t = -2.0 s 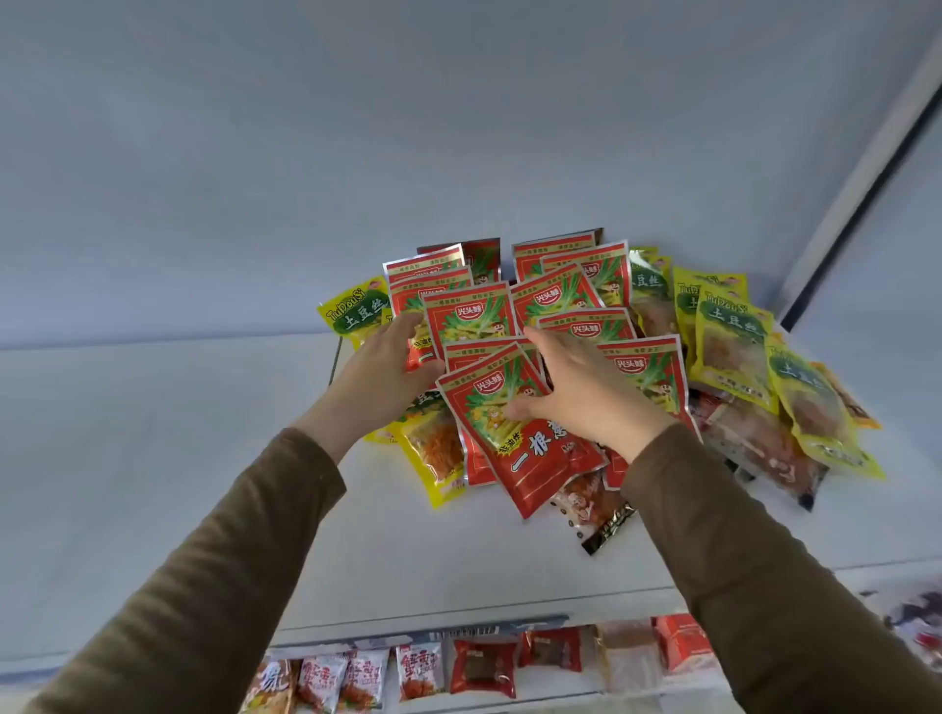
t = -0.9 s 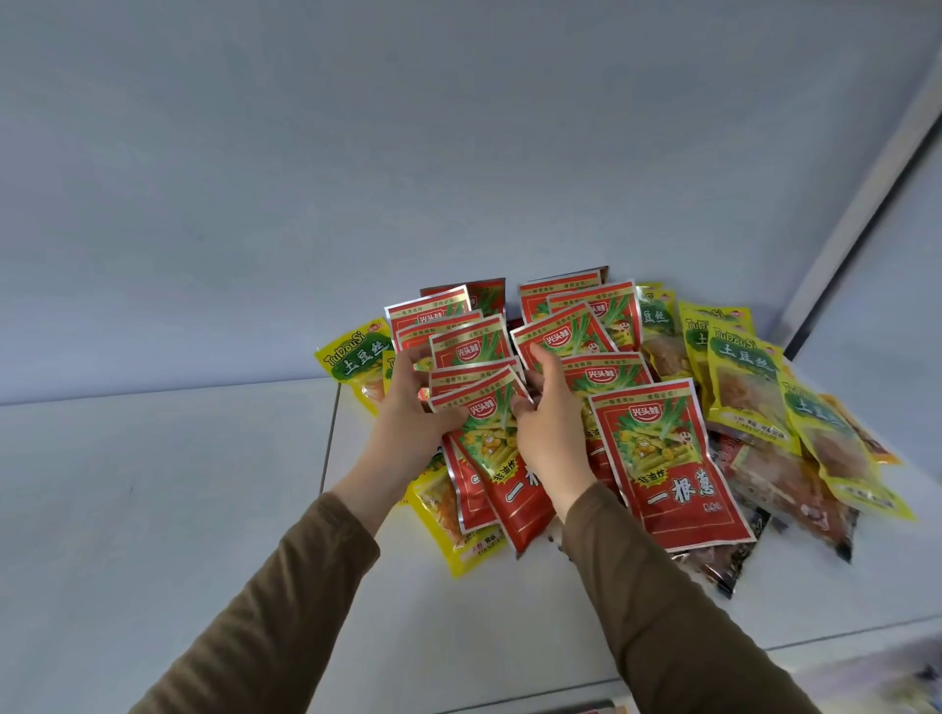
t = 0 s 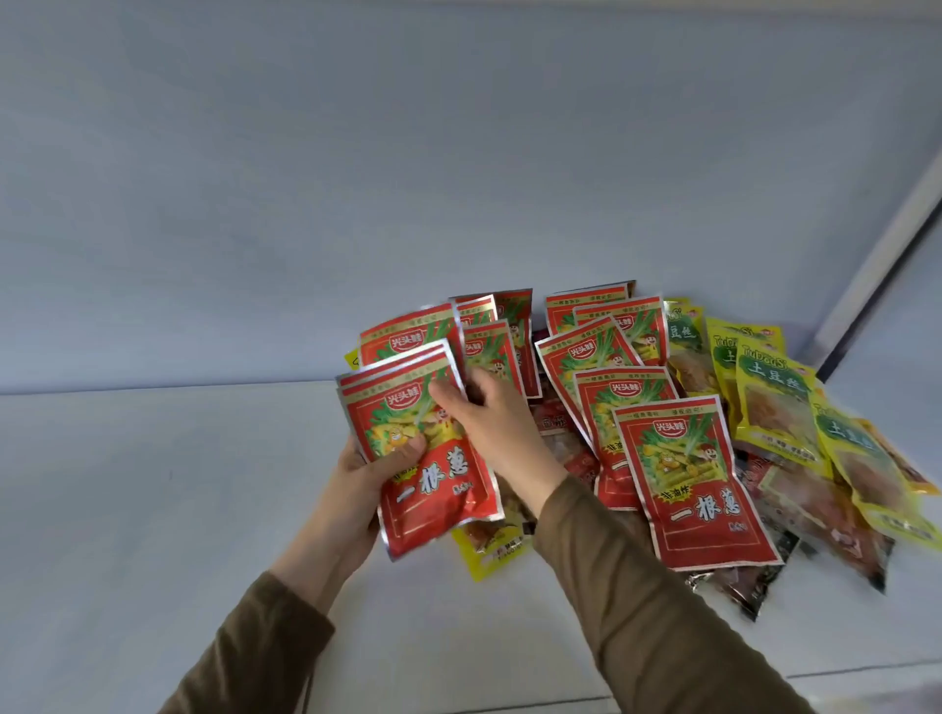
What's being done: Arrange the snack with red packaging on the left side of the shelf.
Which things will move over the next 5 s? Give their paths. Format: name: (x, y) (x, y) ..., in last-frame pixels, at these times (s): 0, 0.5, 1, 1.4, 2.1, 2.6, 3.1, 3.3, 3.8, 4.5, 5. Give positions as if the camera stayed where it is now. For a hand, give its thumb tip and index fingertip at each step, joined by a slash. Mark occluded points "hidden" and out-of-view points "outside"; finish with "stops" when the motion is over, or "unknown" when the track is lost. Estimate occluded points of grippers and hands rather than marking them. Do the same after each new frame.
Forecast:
bunch of red snack packets: (419, 434) (375, 432) (376, 440) (325, 452) (252, 467) (265, 464) (267, 455) (234, 463) (92, 482) outside outside
left hand: (425, 444)/(418, 417) (381, 432)/(369, 413) (380, 440)/(371, 417) (328, 451)/(323, 426) (246, 469)/(264, 436) (243, 471)/(264, 435) (255, 459)/(276, 426) (244, 467)/(272, 431) (134, 509)/(163, 448) outside outside
right hand: (431, 377)/(437, 389) (468, 371)/(518, 315) (479, 343)/(484, 337) (424, 400)/(462, 362) (404, 398)/(432, 374) (470, 371)/(495, 370) (475, 365)/(483, 354) (422, 346)/(434, 338) (211, 359)/(211, 352) outside outside

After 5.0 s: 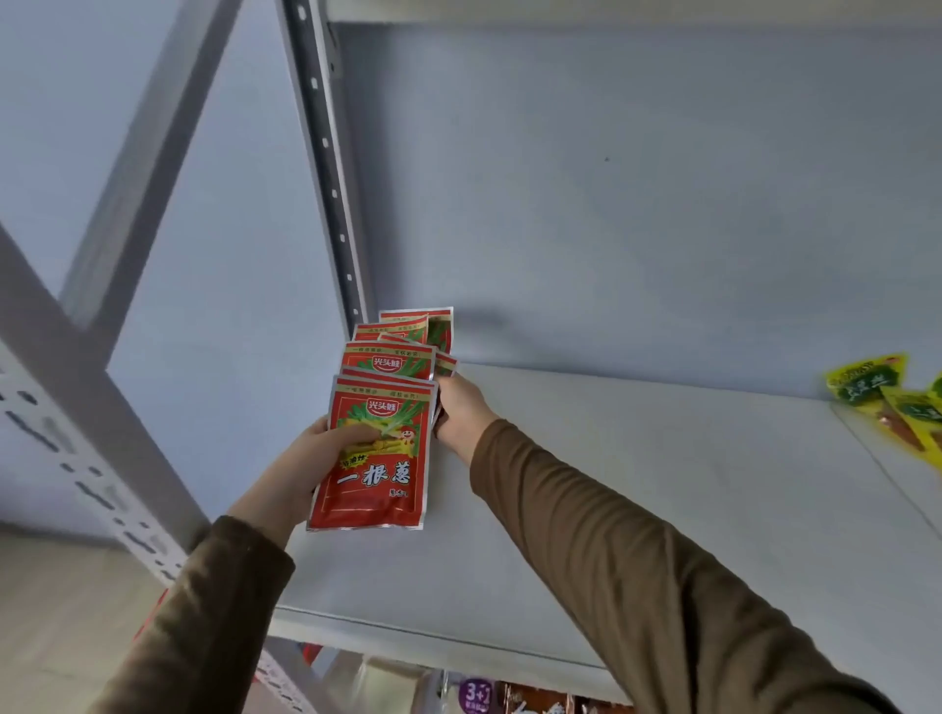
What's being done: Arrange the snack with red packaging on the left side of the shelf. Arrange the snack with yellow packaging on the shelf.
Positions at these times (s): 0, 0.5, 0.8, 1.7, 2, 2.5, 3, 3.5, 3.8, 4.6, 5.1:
bunch of red snack packets: (380, 434) (382, 446) (380, 450) (618, 383) stops
bunch of yellow snack packets: (901, 409) (901, 409) (901, 409) (901, 409) (901, 409) (901, 409) (920, 456) (901, 442) (908, 444) (823, 479) (800, 483)
left hand: (382, 433)/(370, 429) (392, 421)/(369, 396) (387, 416)/(341, 384) (661, 459)/(648, 391) (927, 551)/(903, 464) outside outside outside/(912, 420) outside outside outside/(884, 446)
right hand: (428, 366)/(413, 377) (430, 362)/(415, 368) (427, 364)/(422, 365) (710, 482)/(728, 430) outside outside outside outside outside outside outside

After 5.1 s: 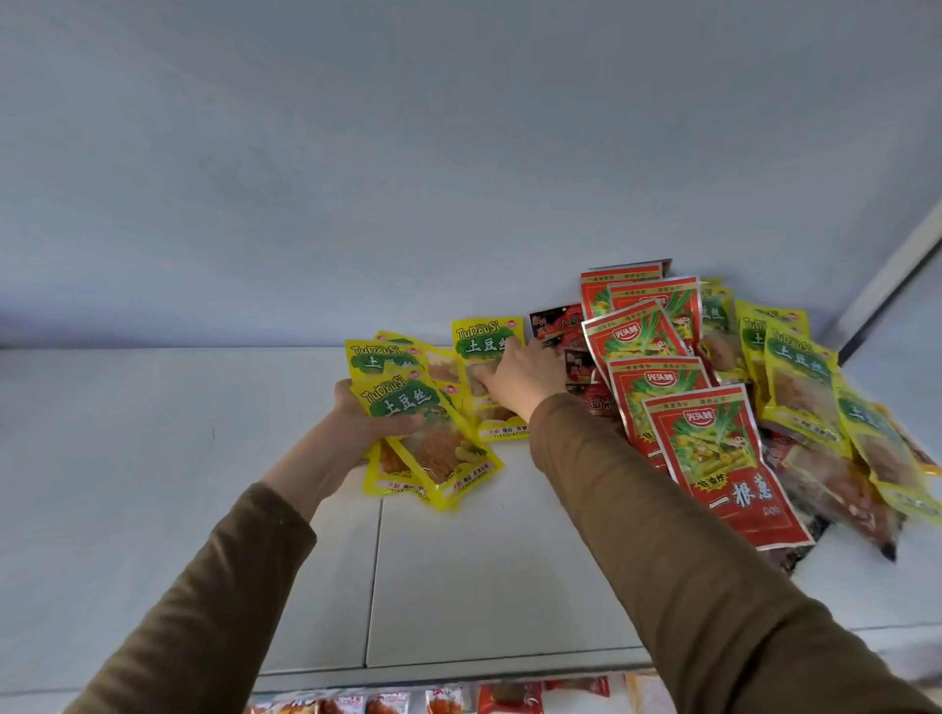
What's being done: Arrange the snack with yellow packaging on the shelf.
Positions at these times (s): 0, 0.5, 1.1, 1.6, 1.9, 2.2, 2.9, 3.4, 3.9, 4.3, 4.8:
bunch of yellow snack packets: (419, 427) (407, 421) (391, 419) (390, 406) (403, 400) (392, 424) (304, 449) (298, 448) (305, 413) (257, 416) (208, 421)
left hand: (423, 422)/(382, 388) (398, 437)/(386, 390) (383, 434)/(373, 392) (374, 407)/(379, 390) (362, 388)/(388, 386) (377, 380)/(375, 387) (303, 443)/(285, 409) (294, 434)/(278, 406) (295, 417)/(277, 386) (261, 396)/(275, 377) (211, 432)/(223, 401)
right hand: (475, 363)/(515, 342) (460, 376)/(511, 332) (468, 353)/(487, 303) (485, 274)/(507, 245) (424, 369)/(458, 330) (403, 396)/(442, 340) (374, 398)/(409, 349) (410, 378)/(448, 362) (315, 404)/(373, 352) (253, 428)/(357, 359) (273, 406)/(269, 411)

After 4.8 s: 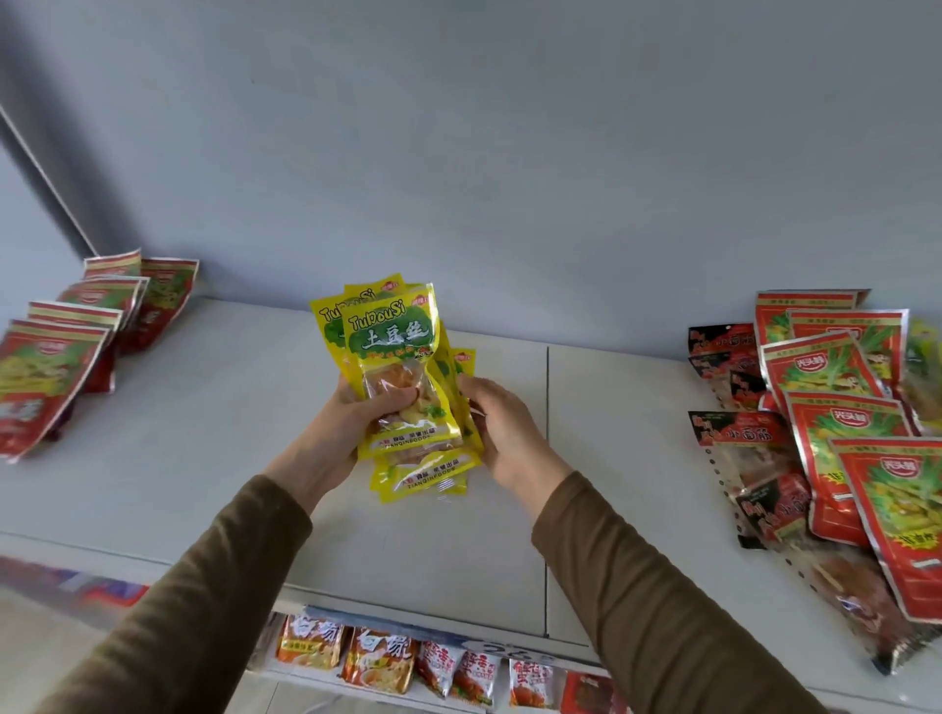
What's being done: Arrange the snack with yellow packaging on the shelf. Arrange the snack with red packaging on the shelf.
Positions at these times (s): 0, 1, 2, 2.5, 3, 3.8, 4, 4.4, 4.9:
bunch of yellow snack packets: (402, 387) (218, 365) (214, 366) (207, 365) (195, 335) stops
left hand: (414, 398)/(416, 372) (180, 388)/(191, 341) (204, 332)/(171, 292) (195, 325)/(167, 277) (223, 334)/(231, 300) (586, 464)/(591, 409) (671, 493)/(671, 434) (783, 482)/(771, 423) (855, 459)/(789, 379)
right hand: (457, 383)/(450, 387) (230, 296)/(227, 301) (215, 302)/(231, 306) (210, 305)/(212, 312) (236, 329)/(277, 320) (623, 485)/(631, 447) (700, 510)/(706, 472) (834, 494)/(836, 458) (863, 532)/(940, 436)

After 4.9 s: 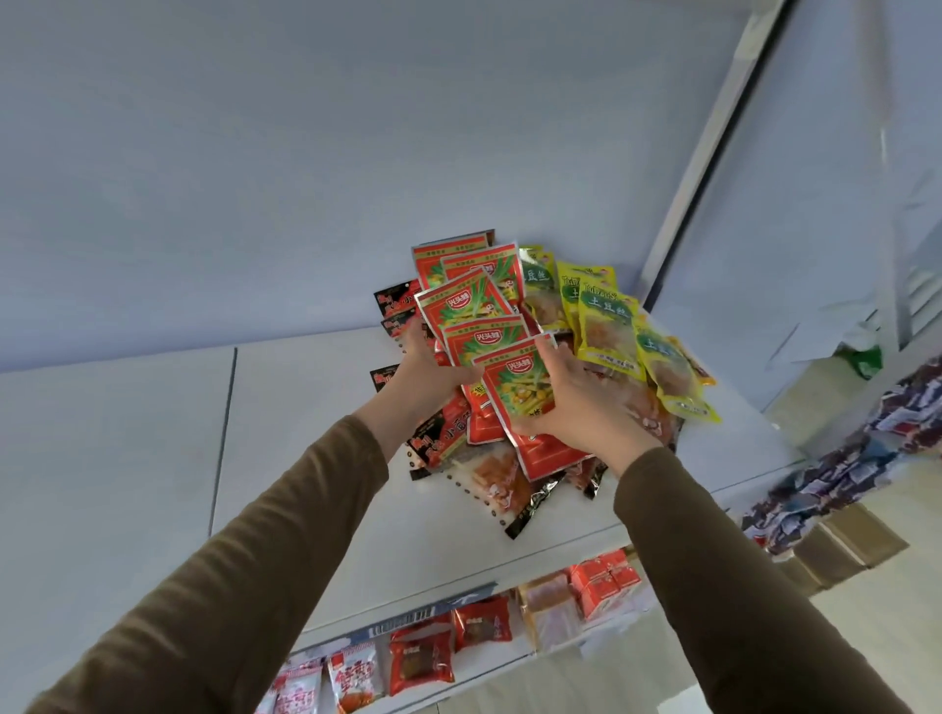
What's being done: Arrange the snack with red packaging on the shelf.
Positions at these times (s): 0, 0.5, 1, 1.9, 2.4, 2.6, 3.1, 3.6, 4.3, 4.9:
bunch of red snack packets: (503, 368) (481, 346) (420, 349) (415, 363) (421, 351) (438, 355) (405, 360) (192, 413) outside outside
left hand: (483, 371)/(436, 318) (506, 337)/(485, 318) (452, 341)/(412, 320) (441, 352)/(397, 340) (440, 351)/(403, 323) (455, 343)/(426, 319) (427, 369)/(363, 312) (193, 427)/(155, 377) outside outside
right hand: (506, 427)/(539, 333) (486, 372)/(531, 296) (510, 297)/(536, 256) (450, 288)/(490, 258) (488, 241)/(486, 240) (515, 204)/(511, 197) (418, 234)/(399, 245) (221, 273)/(182, 302) outside outside

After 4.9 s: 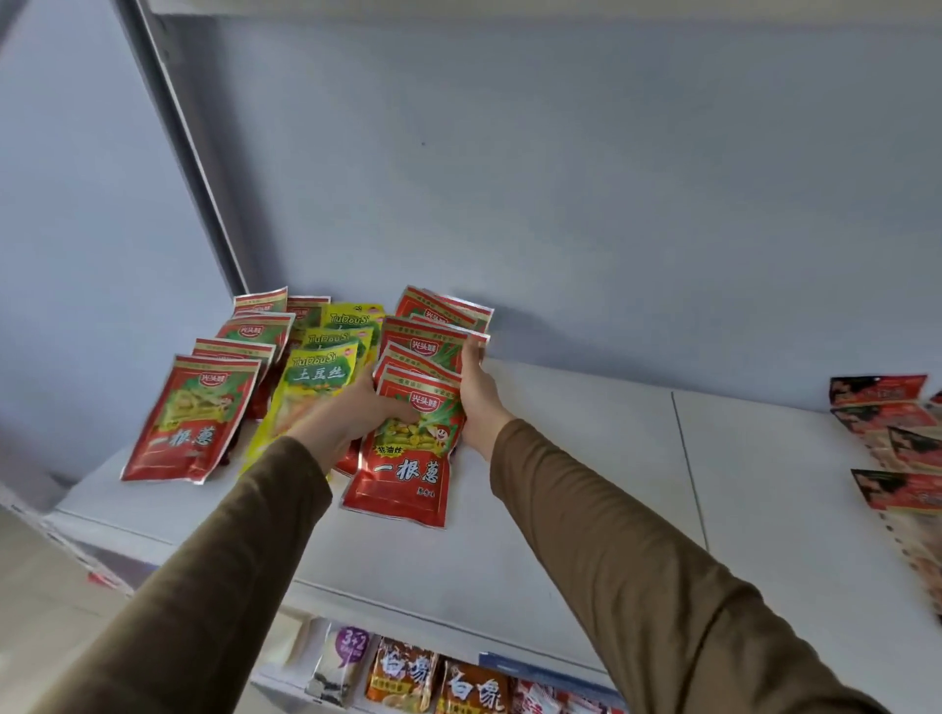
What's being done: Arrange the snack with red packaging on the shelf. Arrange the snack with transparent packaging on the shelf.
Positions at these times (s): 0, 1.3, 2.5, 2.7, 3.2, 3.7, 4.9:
bunch of red snack packets: (417, 415) (733, 386) stops
bunch of transparent snack packets with red and black tops: (913, 523) (913, 523) (913, 523) (913, 523) outside (922, 616) (887, 540)
left hand: (426, 421)/(403, 386) (447, 407)/(440, 347) outside outside outside/(915, 494) outside/(861, 459) outside
right hand: (466, 332)/(431, 357) (501, 415)/(507, 386) outside outside outside outside outside

